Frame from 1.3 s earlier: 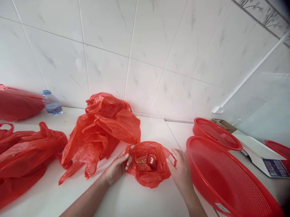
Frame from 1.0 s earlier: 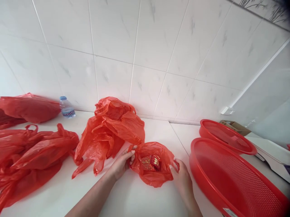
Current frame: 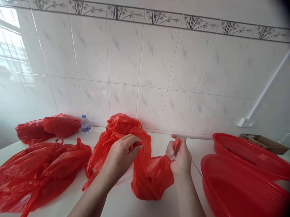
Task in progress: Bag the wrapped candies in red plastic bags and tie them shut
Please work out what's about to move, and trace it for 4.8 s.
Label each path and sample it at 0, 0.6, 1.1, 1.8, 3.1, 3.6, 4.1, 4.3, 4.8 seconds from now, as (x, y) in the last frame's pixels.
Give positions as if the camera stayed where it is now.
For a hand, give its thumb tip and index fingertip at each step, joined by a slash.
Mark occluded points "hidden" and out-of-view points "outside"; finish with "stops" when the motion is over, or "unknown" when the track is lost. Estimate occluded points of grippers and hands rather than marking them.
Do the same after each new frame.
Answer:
red plastic bag: (152, 174) (150, 182) (150, 184) (152, 176) (153, 185) (153, 187) (152, 186) (152, 183) (149, 175)
left hand: (139, 145)/(137, 150) (151, 163)/(154, 156) (154, 162)/(154, 154) (145, 156)/(144, 159) (145, 168)/(147, 175) (145, 170)/(146, 174) (144, 174)/(145, 178) (142, 174)/(143, 178) (129, 179)/(128, 169)
right hand: (184, 137)/(172, 137) (152, 147)/(153, 159) (154, 145)/(146, 147) (151, 158)/(148, 154) (156, 164)/(150, 162) (152, 171)/(147, 167) (154, 169)/(148, 164) (156, 165)/(152, 163) (164, 160)/(163, 155)

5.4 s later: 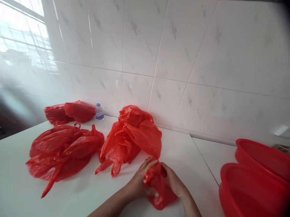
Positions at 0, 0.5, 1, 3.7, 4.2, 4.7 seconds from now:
red plastic bag: (159, 187) (140, 194) (73, 146) (77, 143) stops
red plastic bag: (147, 138) (147, 138) (147, 138) (158, 158) (165, 165) (163, 165)
left hand: (157, 196)/(159, 165) (131, 186)/(133, 187) (76, 144)/(67, 138) (134, 152)/(133, 151) (138, 163)/(141, 151) (159, 177)/(161, 164)
right hand: (156, 177)/(154, 165) (154, 181)/(151, 176) (155, 170)/(152, 170) (182, 164)/(183, 164) (185, 162)/(182, 163) (179, 162)/(177, 163)

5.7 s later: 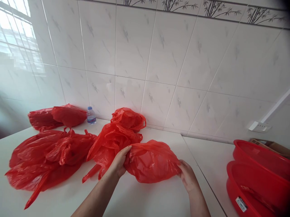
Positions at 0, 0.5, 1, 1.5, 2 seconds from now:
red plastic bag: (153, 162) (153, 164) (159, 175) (157, 173) (161, 174)
left hand: (133, 147)/(134, 149) (132, 151)/(130, 154) (142, 157)/(144, 160) (136, 154)/(137, 152) (139, 159)/(138, 154)
right hand: (176, 162)/(176, 165) (187, 159)/(187, 158) unknown

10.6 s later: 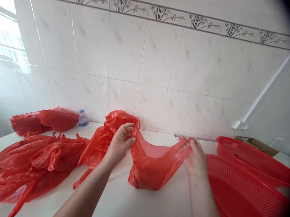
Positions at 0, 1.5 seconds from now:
red plastic bag: (154, 166) (152, 174)
left hand: (136, 137)/(134, 126) (147, 156)/(147, 158)
right hand: (192, 138)/(190, 141) (156, 152)/(151, 148)

